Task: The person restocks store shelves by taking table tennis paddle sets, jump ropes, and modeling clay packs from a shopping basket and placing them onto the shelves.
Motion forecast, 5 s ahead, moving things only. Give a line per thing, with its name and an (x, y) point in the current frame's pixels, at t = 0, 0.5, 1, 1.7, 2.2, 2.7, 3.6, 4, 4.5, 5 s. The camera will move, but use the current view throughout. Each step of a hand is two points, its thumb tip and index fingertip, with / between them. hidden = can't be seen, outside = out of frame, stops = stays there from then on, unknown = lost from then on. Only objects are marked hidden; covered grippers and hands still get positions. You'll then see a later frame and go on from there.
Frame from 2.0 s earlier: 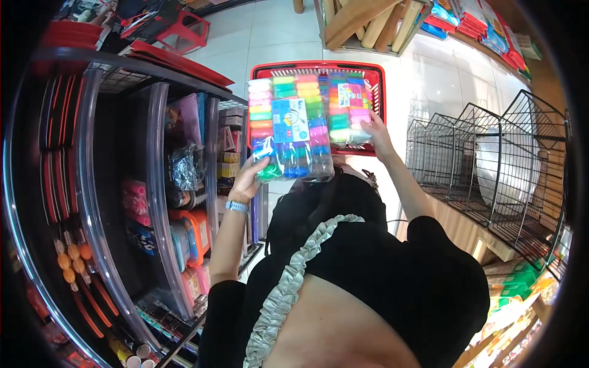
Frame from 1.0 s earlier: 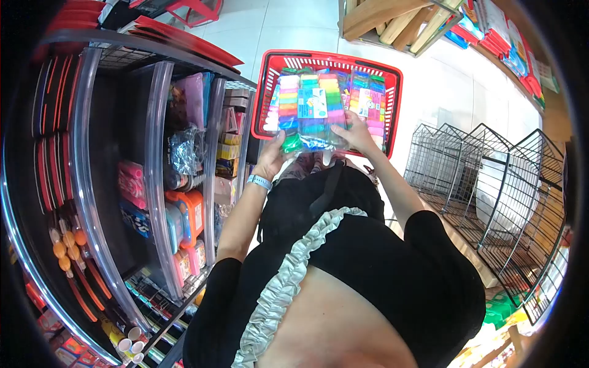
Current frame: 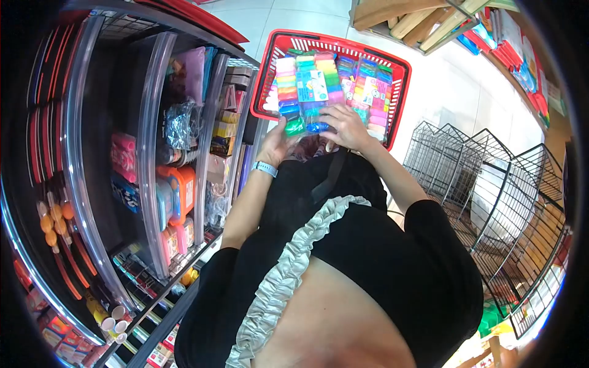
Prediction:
large multicolor clay pack with blue label: (310, 94) (310, 94) (310, 94) (306, 101) (300, 119) (303, 122) (304, 123) (303, 124) (287, 109) (176, 173)
left hand: (283, 116)/(293, 116) (283, 117)/(292, 118) (282, 118)/(291, 118) (279, 125)/(287, 125) (269, 150)/(276, 150) (270, 152)/(276, 153) (271, 153)/(277, 153) (271, 154)/(277, 156) (249, 162)/(254, 157) (179, 248)/(180, 238)
right hand: (327, 134)/(319, 118) (327, 124)/(326, 119) (328, 120)/(326, 118) (322, 140)/(325, 140) (311, 79)/(314, 69) (313, 72)/(312, 71) (318, 73)/(323, 73) (327, 91)/(327, 93) (307, 96)/(306, 84) (198, 226)/(187, 197)

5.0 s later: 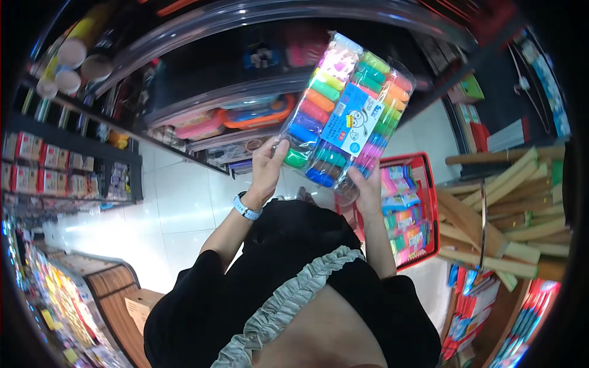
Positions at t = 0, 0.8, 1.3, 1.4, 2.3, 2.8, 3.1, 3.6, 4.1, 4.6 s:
large multicolor clay pack with blue label: (347, 117) (191, 84) (164, 88) (159, 90) (177, 57) stops
medium multicolor clay pack with pink label: (421, 234) (421, 234) (421, 234) (421, 234) (421, 234) (421, 234) (418, 230) (421, 225) (416, 200) (404, 182)
left hand: (290, 145)/(297, 141) (150, 116)/(151, 110) (141, 115)/(135, 109) (150, 113)/(142, 103) (270, 132)/(273, 126) (367, 191)/(370, 186) (382, 178)/(384, 172) (405, 201)/(405, 191) (400, 198)/(397, 198) (377, 191)/(379, 185)
right hand: (355, 171)/(366, 147) (197, 81)/(205, 77) (170, 83)/(189, 75) (163, 85)/(185, 72) (298, 142)/(301, 134) (406, 242)/(410, 248) (406, 238)/(411, 247) (411, 229)/(411, 230) (403, 219)/(403, 223) (395, 218)/(393, 222)

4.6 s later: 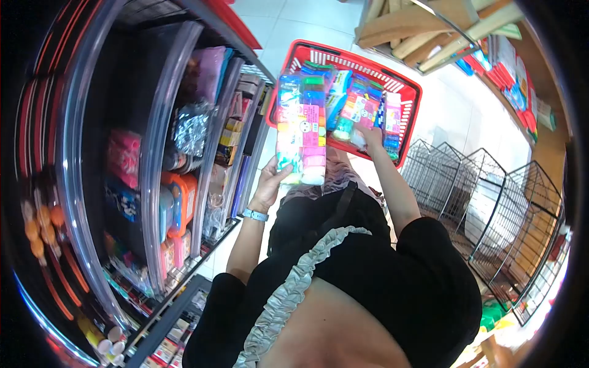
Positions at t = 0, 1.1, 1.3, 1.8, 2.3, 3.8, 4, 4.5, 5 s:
medium multicolor clay pack with pink label: (301, 129) (172, 244) (164, 263) (139, 257) (137, 258) (132, 250) stops
medium multicolor clay pack with pink label: (358, 110) (205, 192) (189, 218) (175, 244) (172, 247) (144, 291) stops
left hand: (292, 167)/(292, 154) (197, 281)/(186, 265) (182, 292)/(174, 278) (144, 278)/(137, 278) (148, 270)/(137, 269) (158, 307)/(150, 314) (157, 293)/(148, 297) (237, 210)/(236, 201) (296, 133)/(291, 122)
right hand: (356, 124)/(360, 125) (237, 224)/(228, 199) (215, 247)/(205, 222) (194, 268)/(183, 250) (187, 269)/(178, 253) (147, 300)/(136, 291) (157, 294)/(151, 290) (308, 166)/(309, 160) (380, 138)/(397, 128)

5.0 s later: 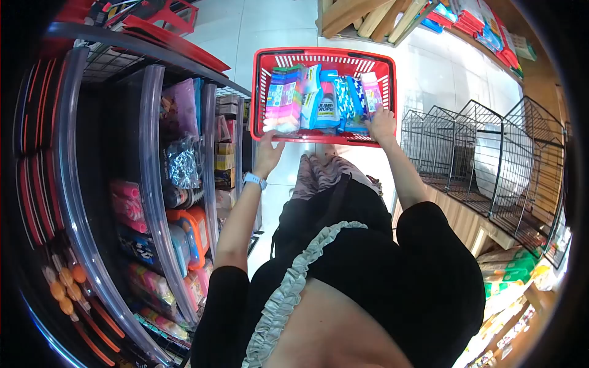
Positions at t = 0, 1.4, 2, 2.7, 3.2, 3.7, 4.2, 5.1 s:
narrow multicolor clay pack with pink label: (290, 99) (248, 152) (175, 310) (174, 316) hidden hidden hidden (174, 312)
narrow multicolor clay pack with pink label: (372, 97) (319, 109) (175, 277) (170, 305) (168, 303) stops
narrow multicolor clay pack with blue label: (274, 99) (274, 99) (274, 99) (274, 99) (274, 99) (274, 99) (277, 102) (176, 222)
left hand: (283, 142)/(275, 133) (261, 220)/(236, 215) (193, 334)/(190, 340) (179, 333)/(174, 338) (176, 321)/(166, 325) (171, 305)/(162, 307) (225, 221)/(216, 211) (226, 271)/(198, 268)
right hand: (368, 122)/(382, 107) (324, 126)/(328, 102) (192, 292)/(174, 269) (164, 322)/(152, 309) (164, 319)/(153, 311) (234, 156)/(229, 144) (267, 117)/(272, 118) (208, 247)/(197, 224)

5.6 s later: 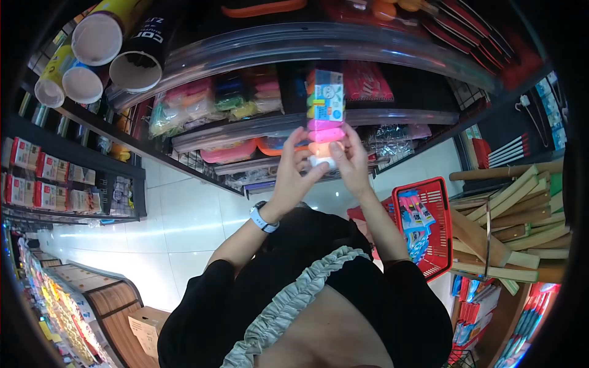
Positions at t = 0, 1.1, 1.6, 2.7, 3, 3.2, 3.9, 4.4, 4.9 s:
narrow multicolor clay pack with blue label: (325, 115) (346, 169) (342, 174) (319, 133) (306, 113) (304, 108) (278, 88) (263, 88) (255, 68)
left hand: (324, 164)/(311, 135) (315, 206)/(324, 189) (313, 211)/(321, 193) (315, 165)/(318, 148) (308, 137)/(308, 125) (306, 130)/(306, 118) (270, 103)/(259, 89) (255, 125)/(236, 100) (295, 134)/(292, 117)
right hand: (332, 146)/(338, 124) (390, 124)/(389, 122) (385, 129)/(383, 117) (349, 137)/(346, 123) (311, 161)/(323, 130) (308, 160)/(319, 126) (288, 85)/(287, 76) (259, 77)/(271, 69) (303, 102)/(302, 102)

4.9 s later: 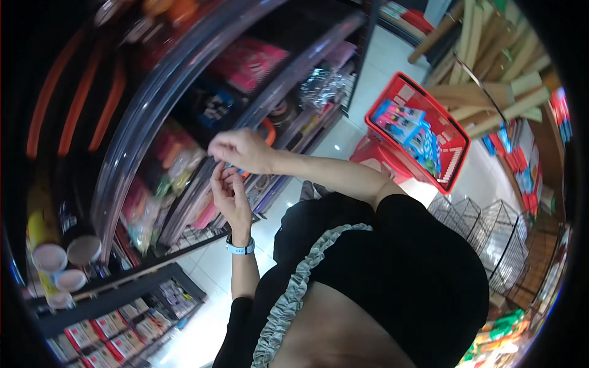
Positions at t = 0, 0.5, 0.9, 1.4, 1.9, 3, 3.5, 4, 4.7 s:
light blue and white beaded jump rope: hidden (420, 142) (420, 142) (420, 142) (418, 141) (392, 122) (387, 119) (396, 127) (343, 158)
bagged dark blue and white beaded jump rope: hidden (428, 153) (428, 153) (428, 153) (428, 153) (426, 153) (425, 147) (427, 106) (271, 81)
left hand: (239, 174)/(226, 162) (374, 142)/(371, 136) (408, 122)/(405, 122) (404, 118)/(401, 119) (409, 119)/(405, 119) (412, 117)/(414, 106) (410, 116)/(411, 98) (408, 114)/(415, 86) (355, 164)/(338, 141)
right hand: (217, 150)/(219, 148) (368, 131)/(364, 137) (416, 125)/(415, 126) (428, 137)/(432, 138) (426, 130)/(431, 133) (434, 147)/(438, 152) (431, 139)/(432, 139) (435, 113)/(438, 108) (283, 80)/(274, 72)

